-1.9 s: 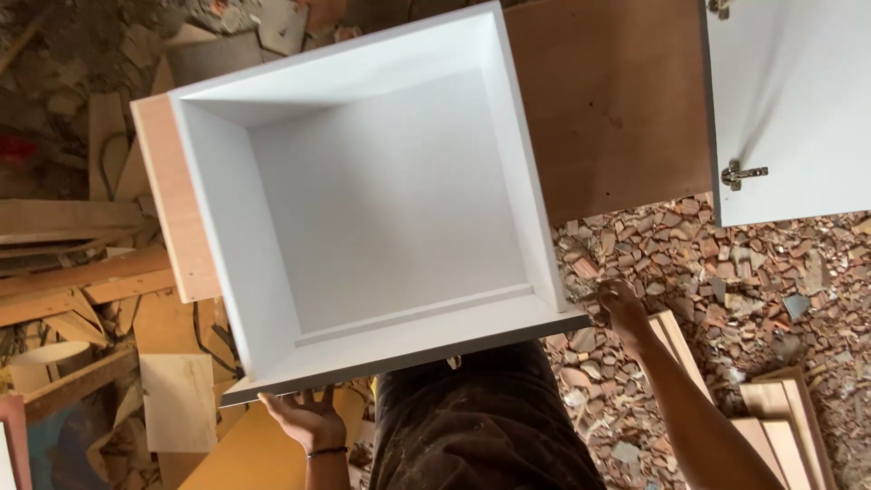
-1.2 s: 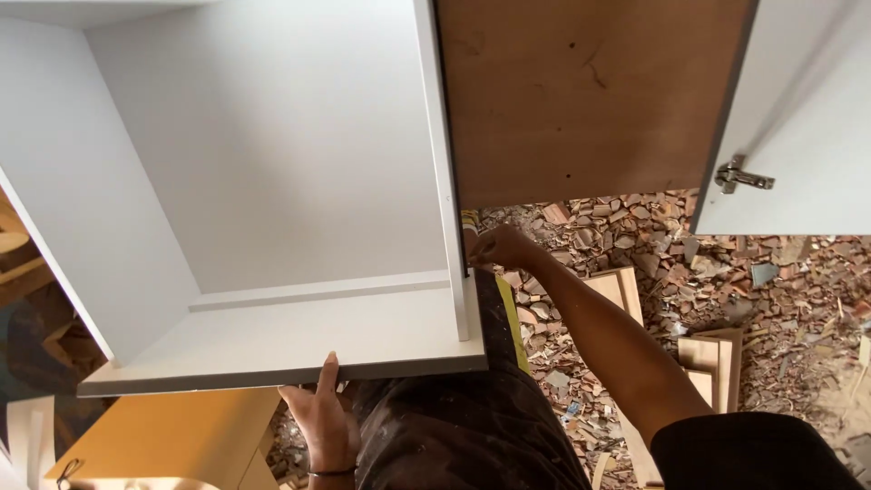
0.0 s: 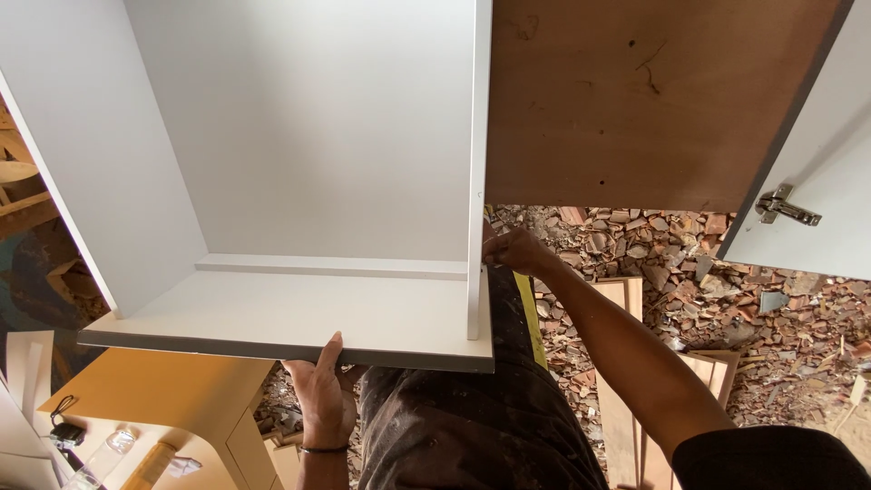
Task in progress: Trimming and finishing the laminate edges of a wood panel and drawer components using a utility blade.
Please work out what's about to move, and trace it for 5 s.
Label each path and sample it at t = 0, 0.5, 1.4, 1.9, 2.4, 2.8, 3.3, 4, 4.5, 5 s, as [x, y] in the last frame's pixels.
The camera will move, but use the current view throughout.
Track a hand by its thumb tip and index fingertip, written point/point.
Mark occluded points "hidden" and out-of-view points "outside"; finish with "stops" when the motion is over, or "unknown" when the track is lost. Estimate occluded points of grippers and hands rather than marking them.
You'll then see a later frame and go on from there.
small metal utility blade: hidden hidden hidden hidden hidden [489, 314] [521, 284] hidden hidden hidden
left hand: [336, 339]/[289, 328] [336, 337]/[288, 328] [339, 335]/[284, 327] [338, 328]/[299, 322] [346, 326]/[287, 316] [344, 326]/[292, 319] [345, 324]/[291, 317] [350, 317]/[274, 336] [354, 316]/[278, 341] [353, 317]/[278, 344]
right hand: [487, 258]/[481, 255] [485, 260]/[481, 260] [491, 261]/[487, 262] [491, 274]/[488, 270] [497, 293]/[491, 289] [489, 317]/[488, 315] [527, 286]/[524, 285] [490, 265]/[489, 261] [495, 279]/[491, 273] [497, 290]/[492, 287]

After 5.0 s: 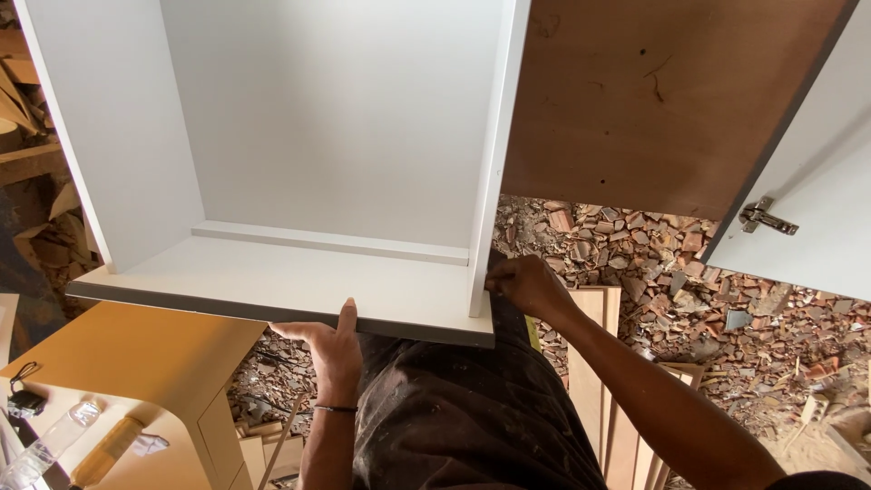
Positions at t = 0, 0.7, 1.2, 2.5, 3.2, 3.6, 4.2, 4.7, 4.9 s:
small metal utility blade: hidden hidden [509, 299] [492, 371] [513, 374] [530, 384] [501, 376] [487, 377] [511, 383]
left hand: [351, 301]/[272, 324] [357, 303]/[273, 323] [485, 352]/[486, 326] [279, 328]/[268, 318] [267, 322]/[255, 315] stops
right hand: [494, 286]/[489, 282] [498, 320]/[496, 311] [519, 298]/[507, 292] [497, 364]/[484, 349] [516, 365]/[503, 351] [525, 371]/[518, 357] [502, 365]/[490, 354] [488, 363]/[478, 352] [511, 369]/[498, 354]

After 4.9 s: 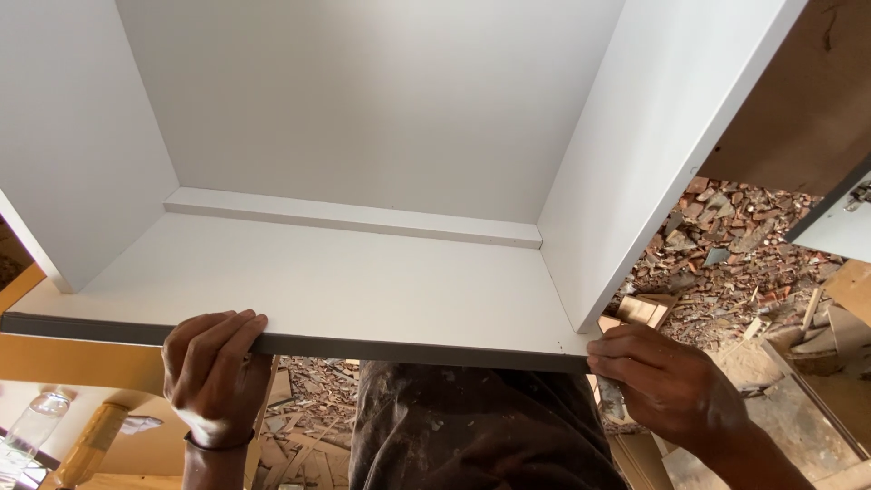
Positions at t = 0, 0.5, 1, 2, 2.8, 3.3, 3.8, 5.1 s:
small metal utility blade: [610, 395] [610, 396] [550, 390] [404, 387] [297, 386] [232, 380] [161, 377] [43, 367]
left hand: [272, 325]/[263, 323] [271, 324]/[263, 324] [272, 326]/[268, 323] [280, 328]/[273, 328] [149, 333]/[105, 323] [149, 326]/[101, 317] [134, 320]/[77, 314] [101, 315]/[66, 312]
right hand: [603, 375]/[591, 361] [601, 374]/[590, 361] [542, 371]/[538, 358] [402, 363]/[393, 357] [304, 362]/[288, 359] [243, 354]/[225, 352] [177, 350]/[154, 348] [86, 351]/[50, 337]

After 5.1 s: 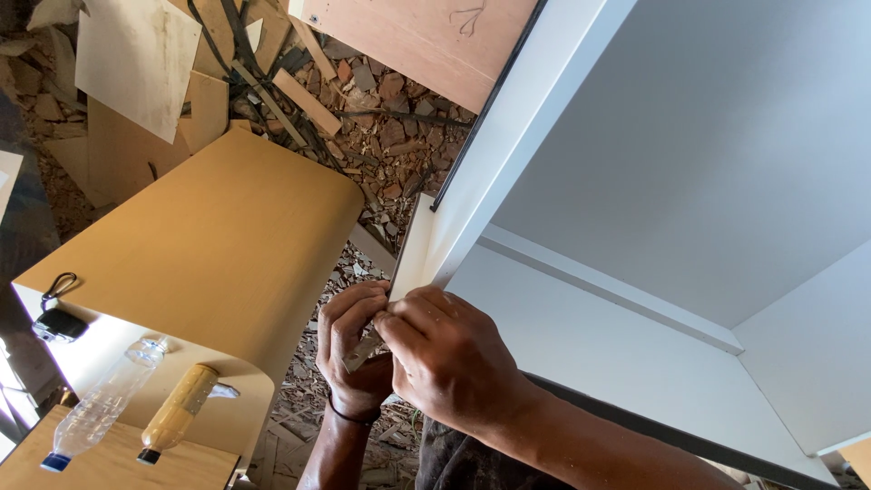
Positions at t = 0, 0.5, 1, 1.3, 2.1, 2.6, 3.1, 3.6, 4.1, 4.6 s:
small metal utility blade: [362, 350] [354, 181] [326, 215] [310, 205] [519, 309] [479, 324] [495, 326] [509, 338] [538, 350] [545, 348]
left hand: [399, 306]/[379, 297] [432, 365]/[375, 280] [439, 347]/[414, 311] [539, 388]/[534, 371] [478, 368]/[460, 332] [463, 353]/[450, 327] [464, 351]/[449, 325] [461, 352]/[449, 326] [469, 354]/[460, 325] [534, 373]/[528, 350]
right hand: [395, 342]/[383, 323] [362, 211]/[366, 206] [361, 219]/[343, 198] [345, 202]/[345, 199] [558, 332]/[524, 311] [489, 331]/[478, 322] [503, 337]/[497, 330] [519, 345]/[515, 339] [547, 359]/[543, 350] [555, 361]/[545, 350]

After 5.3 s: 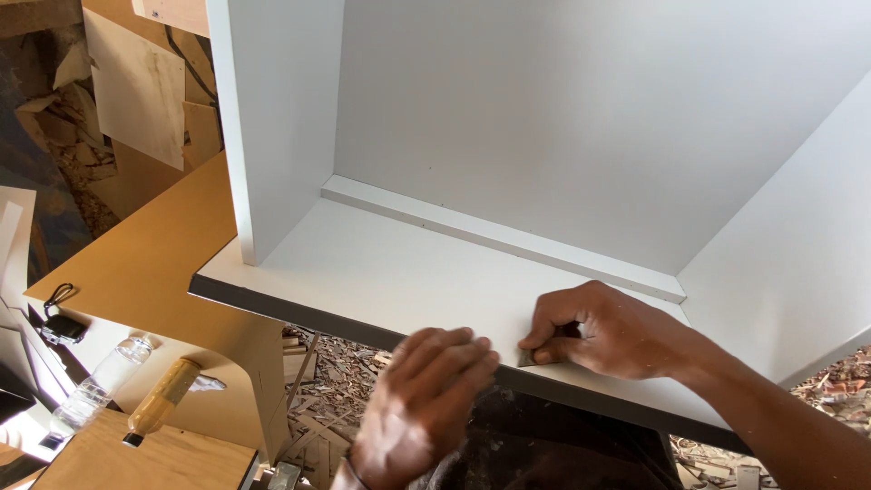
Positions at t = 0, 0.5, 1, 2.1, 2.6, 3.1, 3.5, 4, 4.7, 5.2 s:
small metal utility blade: [527, 357] [624, 320] [696, 339] [594, 351] [595, 318] [585, 276] [580, 250] [585, 241] [563, 253] [559, 251]
left hand: [477, 362]/[490, 358] [657, 479]/[682, 442] [327, 321]/[312, 277] [570, 388]/[613, 368] [574, 384]/[620, 368] [575, 371]/[603, 359] [569, 360]/[589, 353] [557, 358]/[571, 347] [498, 364]/[506, 358] [382, 351]/[387, 345]
right hand: [534, 359]/[528, 355] [638, 325]/[621, 307] [711, 349]/[695, 338] [595, 360]/[587, 353] [595, 326]/[589, 328] [586, 283]/[580, 288] [582, 256]/[575, 262] [587, 244]/[580, 249] [560, 265]/[567, 265] [555, 261]/[560, 264]

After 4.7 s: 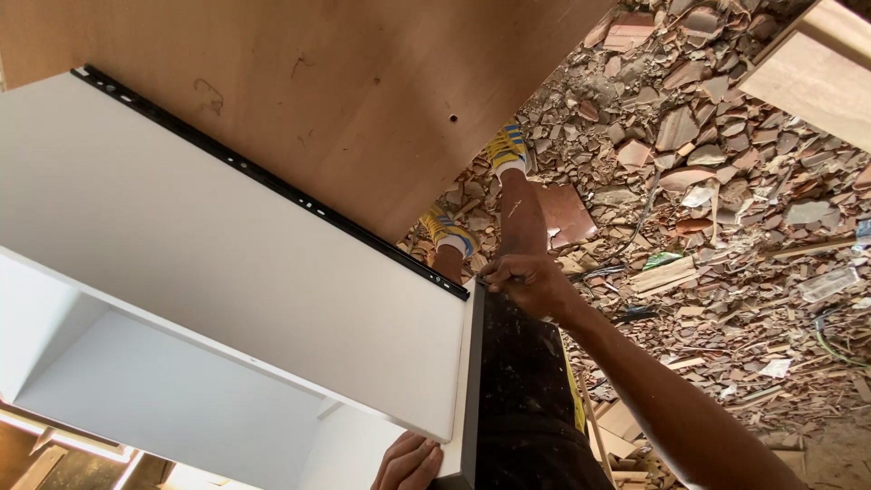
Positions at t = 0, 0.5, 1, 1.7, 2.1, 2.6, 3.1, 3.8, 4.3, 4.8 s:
small metal utility blade: [480, 279] [471, 285] [468, 272] [586, 187] [534, 220] [465, 264] [477, 304] [482, 384] [484, 399] [484, 395]
left hand: [437, 460]/[439, 451] [430, 463]/[431, 456] [428, 452]/[430, 437] [429, 449]/[426, 447] [436, 452]/[420, 434] [435, 437]/[427, 422] [454, 437]/[445, 422] [450, 442]/[451, 424] [450, 435]/[450, 418] [447, 440]/[447, 417]
right hand: [493, 286]/[494, 284] [483, 291]/[481, 294] [482, 273]/[479, 277] [596, 173]/[591, 172] [516, 222]/[509, 218] [471, 270]/[469, 266] [485, 307]/[481, 300] [493, 388]/[485, 379] [494, 405]/[485, 396] [494, 400]/[483, 396]

